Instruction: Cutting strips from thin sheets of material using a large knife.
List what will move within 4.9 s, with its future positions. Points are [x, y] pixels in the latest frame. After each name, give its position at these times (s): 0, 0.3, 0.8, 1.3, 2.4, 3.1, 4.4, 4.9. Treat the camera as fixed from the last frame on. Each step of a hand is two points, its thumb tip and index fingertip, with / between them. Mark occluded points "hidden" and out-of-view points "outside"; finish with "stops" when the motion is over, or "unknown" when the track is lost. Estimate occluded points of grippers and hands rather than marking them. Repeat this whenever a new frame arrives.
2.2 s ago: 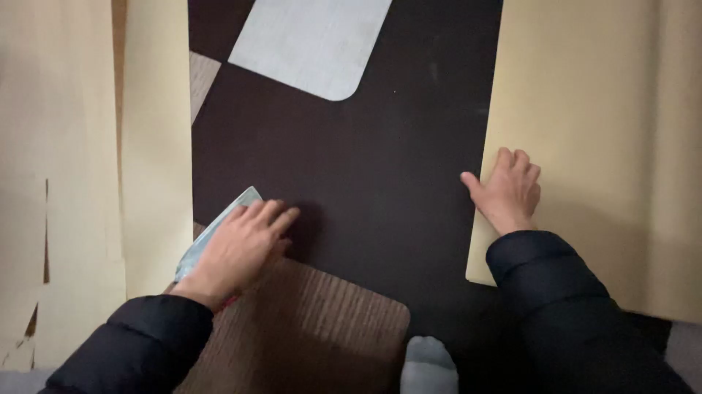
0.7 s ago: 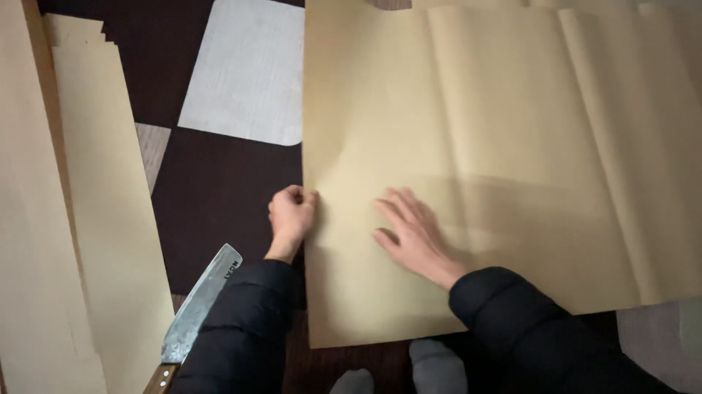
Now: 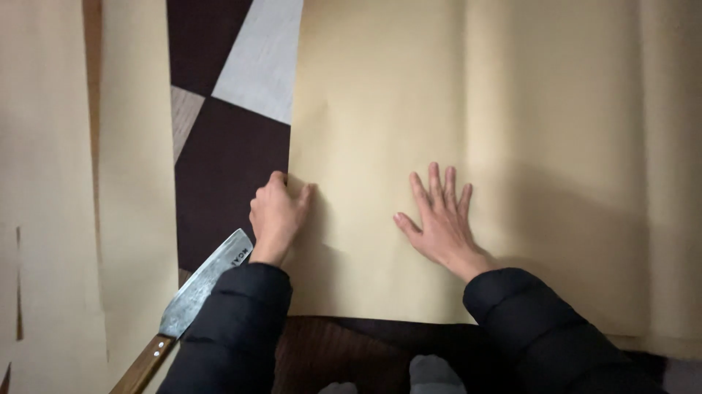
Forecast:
large tan paper sheet: [499, 164] [479, 166] [481, 164] [491, 185] [495, 239] [491, 243] [492, 244] [498, 232]
left hand: [308, 191]/[289, 184] [296, 218]/[275, 213] [292, 261]/[279, 240] [310, 286]/[304, 249] [341, 316]/[345, 274] [342, 325]/[345, 282] [344, 321]/[345, 280] [340, 328]/[342, 286]
right hand: [398, 216]/[413, 177] [393, 218]/[404, 177] [382, 234]/[380, 209] [373, 242]/[377, 208] [377, 238]/[386, 240] [381, 242]/[393, 246] stops

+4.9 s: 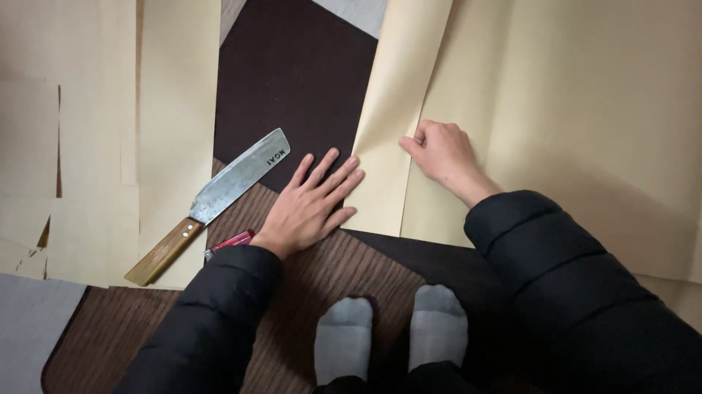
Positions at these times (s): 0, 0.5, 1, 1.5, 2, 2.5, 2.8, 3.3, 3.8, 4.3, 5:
large tan paper sheet: [532, 131] [528, 100] [529, 94] [513, 80] [509, 90] [502, 97] [514, 84] [523, 51] [515, 15] outside outside
left hand: [355, 212]/[363, 171] [350, 210]/[356, 171] [339, 218]/[349, 180] [340, 216]/[350, 179] [340, 215]/[350, 178] [315, 271]/[339, 235] [342, 201]/[343, 178] [342, 190]/[345, 154] [354, 113]/[354, 86] [356, 86]/[357, 48] [358, 84]/[357, 48]
right hand: [405, 144]/[419, 153] [355, 185]/[345, 157] [353, 199]/[338, 168] [370, 124]/[350, 103] [354, 176]/[340, 150] [350, 166]/[339, 137] [355, 168]/[340, 137] [365, 96]/[352, 66] [365, 61]/[354, 34] [370, 9]/outside [354, 7]/outside

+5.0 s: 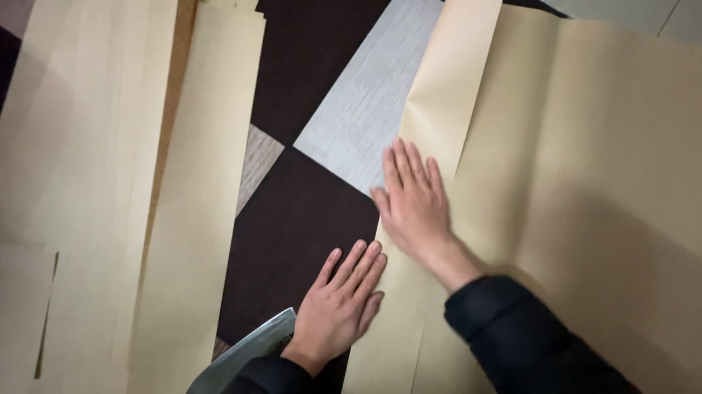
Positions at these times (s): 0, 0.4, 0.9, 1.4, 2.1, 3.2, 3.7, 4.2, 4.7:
large tan paper sheet: [548, 208] [545, 180] [544, 163] [531, 172] [559, 286] outside stops
left hand: [381, 294]/[382, 253] [385, 301]/[384, 259] [390, 308]/[390, 268] [389, 310]/[391, 268] [379, 302]/[383, 265] [339, 389]/[341, 354] outside/[227, 386] outside outside
right hand: [376, 189]/[390, 151] [401, 114]/[412, 80] [420, 60]/[435, 27] [435, 50]/[444, 17] [363, 242]/[378, 195] [379, 302]/[381, 261] [376, 303]/[384, 258] [378, 309]/[387, 262] [382, 308]/[393, 260]

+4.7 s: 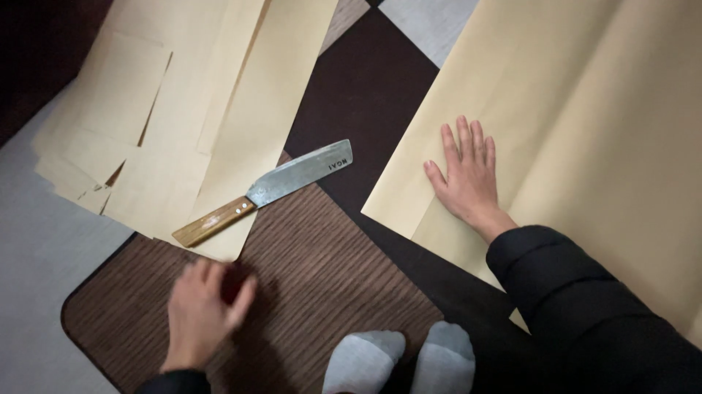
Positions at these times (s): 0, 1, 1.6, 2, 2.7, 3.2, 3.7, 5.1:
large knife with wooden handle: [264, 192] [362, 280] [364, 278] [357, 257] [352, 254] [350, 256] [349, 256] [353, 228]
red lighter: [258, 260] [231, 304] stops
left hand: [251, 283]/[228, 268] [349, 303]/[340, 278] [351, 304]/[341, 282] [356, 277]/[341, 260] [349, 279]/[334, 262] [347, 279]/[332, 262] [346, 280]/[329, 262] [351, 249]/[336, 233]
right hand: [430, 164]/[449, 128] [431, 155]/[439, 126] [430, 155]/[443, 119] [422, 162]/[442, 121] [418, 167]/[442, 122] [418, 168]/[442, 123] [418, 172]/[441, 127] [416, 181]/[445, 132]

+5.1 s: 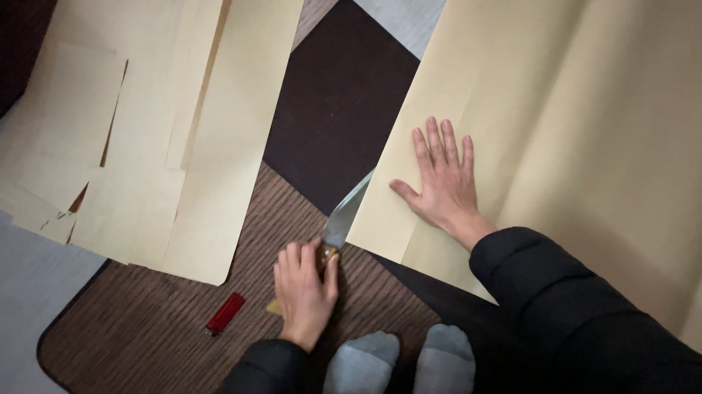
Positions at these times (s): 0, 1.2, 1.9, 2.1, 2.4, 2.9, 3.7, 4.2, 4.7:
large knife with wooden handle: [335, 235] [358, 163] [348, 156] [348, 156] [347, 160] [350, 158] [371, 99] [390, 52] [410, 2]
left hand: [334, 257]/[317, 242] [361, 192]/[351, 167] [382, 209]/[383, 177] [370, 211]/[371, 173] [339, 191]/[324, 167] [344, 189]/[330, 167] [362, 130]/[349, 105] [382, 86]/[370, 60] [400, 38]/[389, 11]
right hand: [393, 182]/[419, 129] [392, 181]/[419, 127] [430, 46]/[445, 6] [432, 45]/[448, 4] [432, 44]/[449, 4] [435, 42]/outside [437, 36]/outside [436, 34]/outside [431, 41]/outside

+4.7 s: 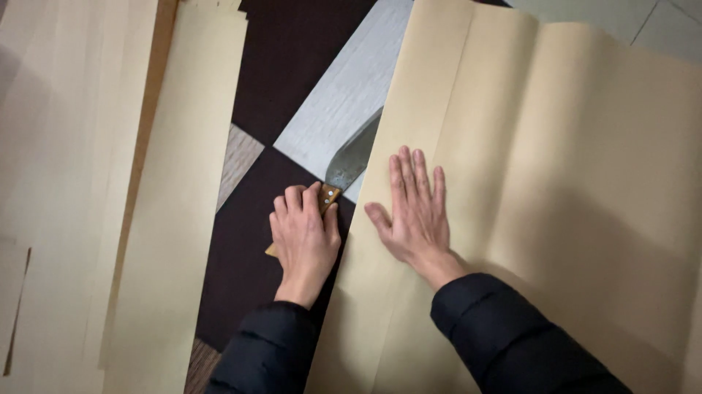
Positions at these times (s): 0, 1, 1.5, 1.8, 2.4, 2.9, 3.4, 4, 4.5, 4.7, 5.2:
large knife with wooden handle: [340, 175] [369, 75] [382, 50] [373, 48] [317, 150] [294, 192] stops
long tan paper strip: hidden hidden hidden hidden [395, 197] [395, 197] [367, 209] [267, 241] [212, 261] [207, 255] [193, 266]
left hand: [337, 208]/[320, 187] [365, 107]/[348, 87] [377, 85]/[361, 66] [367, 83]/[351, 68] [319, 187]/[298, 169] [369, 367]/[316, 323] [303, 354]/[299, 345] outside/[199, 386] outside outside [282, 327]/[261, 300]
right hand: [367, 206]/[394, 158] [368, 196]/[392, 148] [364, 205]/[390, 153] [368, 200]/[393, 149] [387, 195]/[400, 163] [382, 198]/[390, 188] [375, 283]/[372, 249] [284, 245]/[295, 210] [235, 281]/[251, 241] [233, 290]/[251, 250] [354, 271]/[348, 248]

